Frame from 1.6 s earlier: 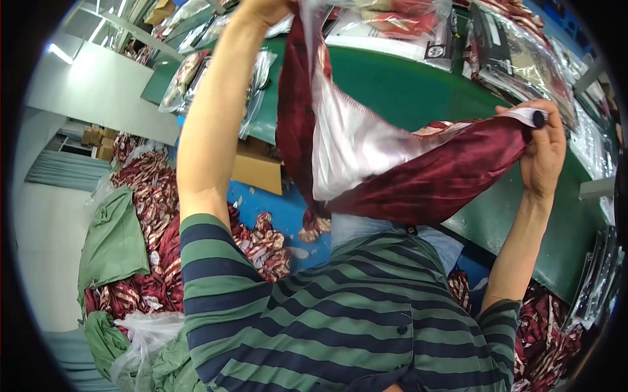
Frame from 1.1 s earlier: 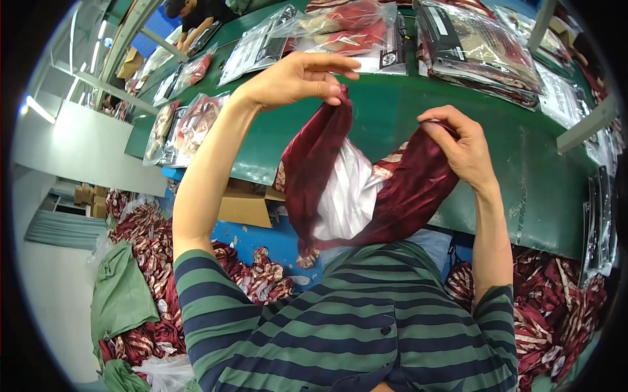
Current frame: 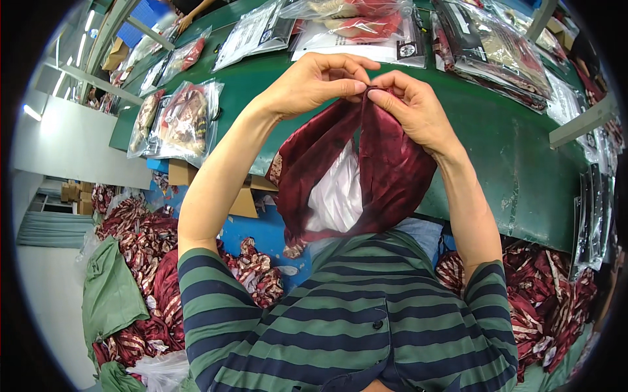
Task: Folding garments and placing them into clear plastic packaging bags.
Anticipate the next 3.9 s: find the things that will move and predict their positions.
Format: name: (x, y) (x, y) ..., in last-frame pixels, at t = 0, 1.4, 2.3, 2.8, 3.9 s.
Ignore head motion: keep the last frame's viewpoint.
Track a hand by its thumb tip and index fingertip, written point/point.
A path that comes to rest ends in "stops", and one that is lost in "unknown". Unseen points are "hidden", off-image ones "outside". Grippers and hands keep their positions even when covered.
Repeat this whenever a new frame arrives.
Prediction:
dark red costume with red-and-white stripes: (355, 171) (356, 167) (410, 189) (410, 190) (403, 191)
left hand: (362, 87)/(368, 85) (300, 165)/(282, 170) (426, 174)/(429, 163) (425, 173)/(422, 170) (319, 185)/(312, 169)
right hand: (374, 97)/(373, 94) (491, 92)/(488, 96) (503, 136)/(502, 145) (499, 140)/(503, 147) (512, 119)/(516, 122)

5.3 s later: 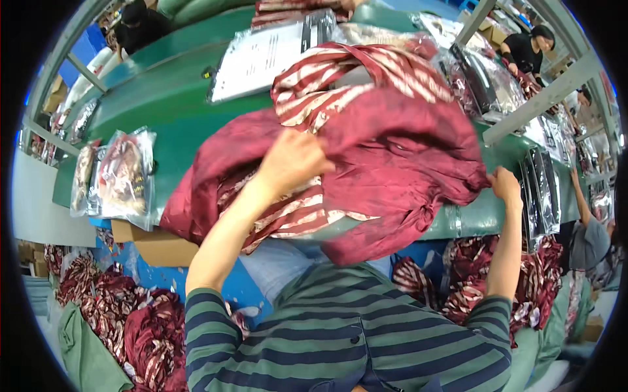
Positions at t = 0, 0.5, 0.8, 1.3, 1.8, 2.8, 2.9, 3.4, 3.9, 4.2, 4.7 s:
dark red costume with red-and-white stripes: (343, 162) (343, 188) (333, 195) (331, 177) (316, 191) (311, 153) (299, 171) (231, 186) (266, 176) (284, 178) (380, 186)
left hand: (328, 162)/(318, 151) (305, 202)/(304, 181) (237, 214)/(230, 194) (65, 186)/(66, 168) (67, 197)/(68, 189) (109, 174)/(107, 169) (106, 182)/(102, 178) (93, 196)/(95, 216) (85, 188)/(86, 183) (77, 103)/(81, 92) (383, 132)/(381, 123)
right hand: (492, 164)/(498, 166) (320, 99)/(329, 71) (402, 42)/(399, 37) (584, 119)/(580, 113) (557, 105)/(560, 100) (466, 46)/(476, 46) (438, 52)/(448, 49) (386, 117)/(375, 102) (357, 149)/(346, 131) (344, 150)/(337, 131) (468, 134)/(446, 121)

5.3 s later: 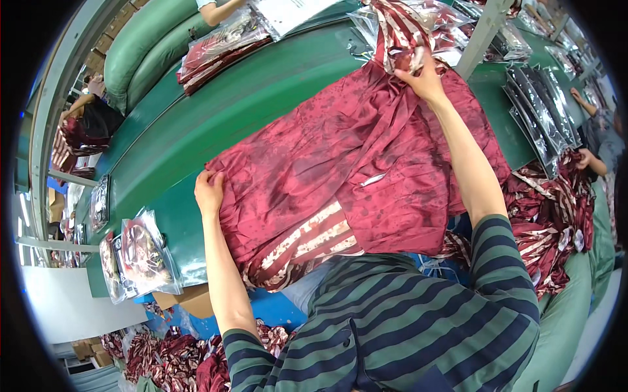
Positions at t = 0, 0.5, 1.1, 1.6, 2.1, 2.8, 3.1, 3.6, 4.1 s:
dark red costume with red-and-white stripes: (353, 171) (350, 173) (336, 188) (318, 189) (321, 187) (308, 187) (309, 186) (327, 188) (324, 192)
left hand: (218, 173)/(210, 173) (207, 179)/(193, 181) (187, 209)/(174, 202) (222, 190)/(216, 175) (217, 203)/(202, 195) (213, 217)/(212, 206) (204, 198)/(218, 183) (205, 186)/(224, 178) (180, 196)/(184, 194)
right hand: (403, 66)/(415, 59) (445, 73)/(458, 69) (435, 117)/(443, 116) (399, 106)/(402, 95) (385, 67)/(402, 50) (362, 47)/(367, 51) (324, 43)/(315, 40) (395, 116)/(387, 83) (408, 95)/(409, 85)

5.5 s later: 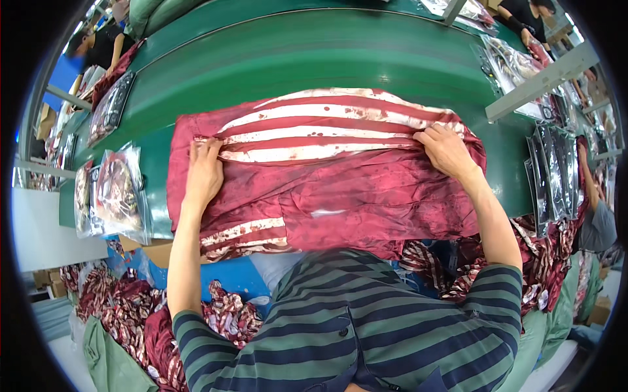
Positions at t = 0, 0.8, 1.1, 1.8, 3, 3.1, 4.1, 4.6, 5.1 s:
dark red costume with red-and-white stripes: (324, 176) (299, 174) (307, 156) (319, 158) (336, 184) (323, 176) (276, 174) (291, 170) (253, 191)
left hand: (210, 155)/(216, 137) (186, 123)/(187, 124) (196, 95)/(198, 99) (193, 120)/(196, 116) (177, 152)/(170, 158) (170, 139)/(162, 145) (176, 157)/(181, 149) (256, 225)/(262, 219) (169, 304)/(165, 296)
right hand: (428, 141)/(422, 131) (394, 123)/(410, 116) (404, 75)/(414, 74) (414, 95)/(417, 84) (448, 121)/(463, 125) (447, 113)/(462, 118) (327, 130)/(315, 115) (202, 160)/(193, 164) (181, 181)/(175, 169)

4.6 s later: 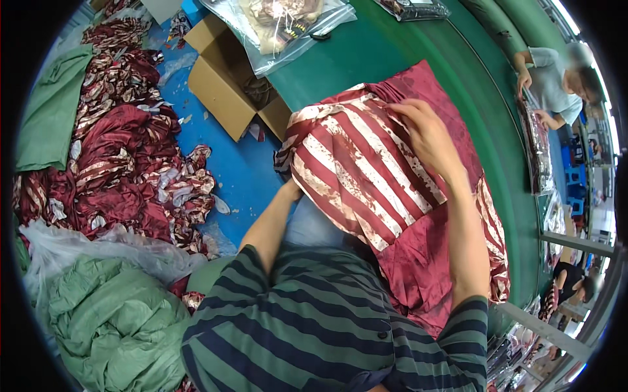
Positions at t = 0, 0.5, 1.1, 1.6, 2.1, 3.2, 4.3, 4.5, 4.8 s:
dark red costume with red-and-white stripes: (402, 191) (373, 169) (415, 197) (423, 208) (433, 227) (422, 215) (426, 217) (422, 219) (424, 235)
left hand: (307, 168)/(314, 169) (168, 126)/(174, 115) unknown
right hand: (407, 119)/(395, 107) (354, 89)/(358, 73) (430, 89)/(435, 79) (504, 240)/(503, 229) (482, 306)/(490, 290) (477, 310)/(481, 312) (472, 279)/(470, 286) (470, 278)/(469, 284) (473, 334)/(478, 336)

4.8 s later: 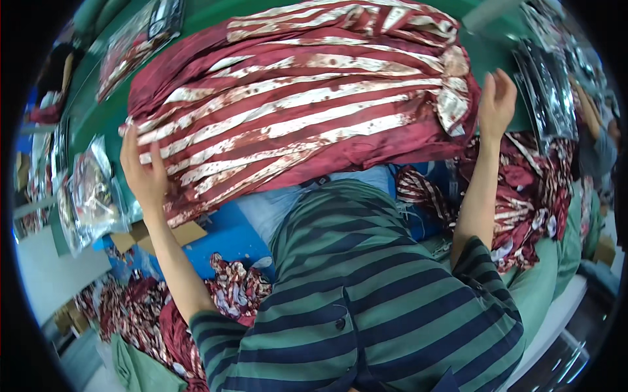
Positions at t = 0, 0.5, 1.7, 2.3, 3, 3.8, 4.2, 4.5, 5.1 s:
dark red costume with red-and-white stripes: (299, 103) (325, 100) (297, 98) (272, 105) (252, 106) (250, 92) (267, 54) (301, 60) (285, 61)
left hand: (156, 145)/(140, 125) (271, 168)/(278, 148) (109, 187)/(128, 170) (116, 191)/(118, 165) (161, 216)/(167, 192) (137, 201)/(138, 188) (119, 89)/(117, 102) (137, 104)/(132, 112) (132, 115)/(126, 129)
right hand: (488, 77)/(496, 72) (420, 157)/(423, 137) (439, 92)/(448, 77) (418, 66)/(421, 68) (413, 141)/(392, 121) (412, 111)/(401, 108) (358, 9)/(375, 8) (369, 23)/(378, 15) (418, 57)/(433, 57)

